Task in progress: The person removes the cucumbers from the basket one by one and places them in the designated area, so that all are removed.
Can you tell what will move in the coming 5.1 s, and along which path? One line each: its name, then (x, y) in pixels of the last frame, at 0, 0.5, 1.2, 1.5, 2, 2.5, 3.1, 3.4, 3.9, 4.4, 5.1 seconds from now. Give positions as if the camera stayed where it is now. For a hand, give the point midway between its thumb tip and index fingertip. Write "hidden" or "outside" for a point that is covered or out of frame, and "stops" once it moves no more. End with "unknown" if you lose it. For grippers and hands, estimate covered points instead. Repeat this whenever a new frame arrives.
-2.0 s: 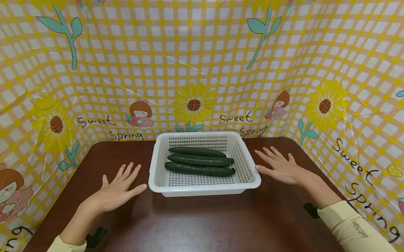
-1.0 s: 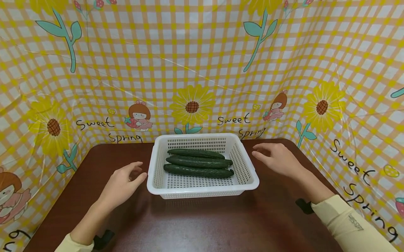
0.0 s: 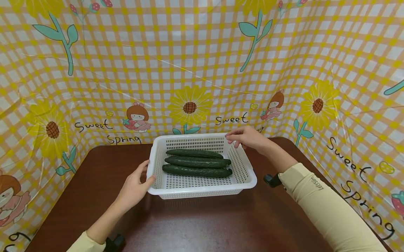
right hand: (237, 136) (223, 135) (214, 144) (215, 147) (215, 150) (215, 152) (215, 152) (215, 154) stops

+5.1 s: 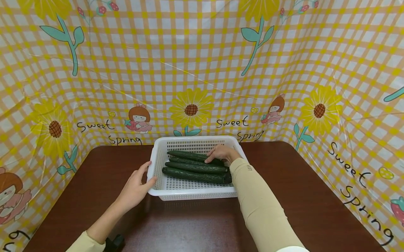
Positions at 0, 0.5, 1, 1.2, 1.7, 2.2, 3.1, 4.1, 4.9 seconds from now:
dark green cucumber: (196, 157) (197, 157) (196, 156) (196, 155) (196, 154) (197, 150) (206, 141) (225, 136) (245, 134)
right hand: (216, 158) (216, 158) (216, 157) (216, 155) (216, 154) (218, 150) (231, 141) (247, 137) (271, 135)

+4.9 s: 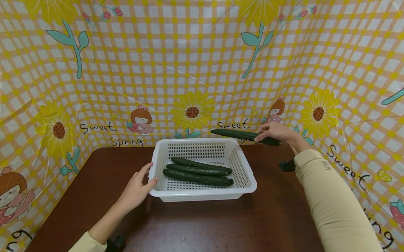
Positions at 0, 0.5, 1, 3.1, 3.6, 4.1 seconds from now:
dark green cucumber: (246, 136) (259, 138) (269, 140) hidden hidden (293, 166)
right hand: (271, 137) (276, 138) (285, 143) unknown

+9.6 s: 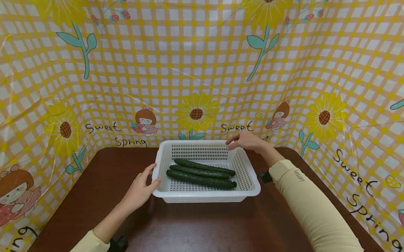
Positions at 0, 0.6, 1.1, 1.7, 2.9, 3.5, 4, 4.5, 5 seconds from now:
right hand: (237, 145) (227, 149) (222, 152) (218, 158) (220, 165) stops

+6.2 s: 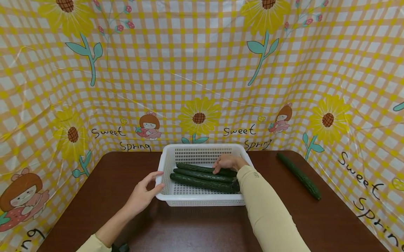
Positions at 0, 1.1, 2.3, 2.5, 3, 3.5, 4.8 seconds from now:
dark green cucumber: (207, 170) (206, 165) (210, 156) (212, 155) (218, 150) (226, 147) (257, 146)
right hand: (224, 171) (222, 164) (228, 156) (228, 153) (238, 150) (244, 148) (271, 148)

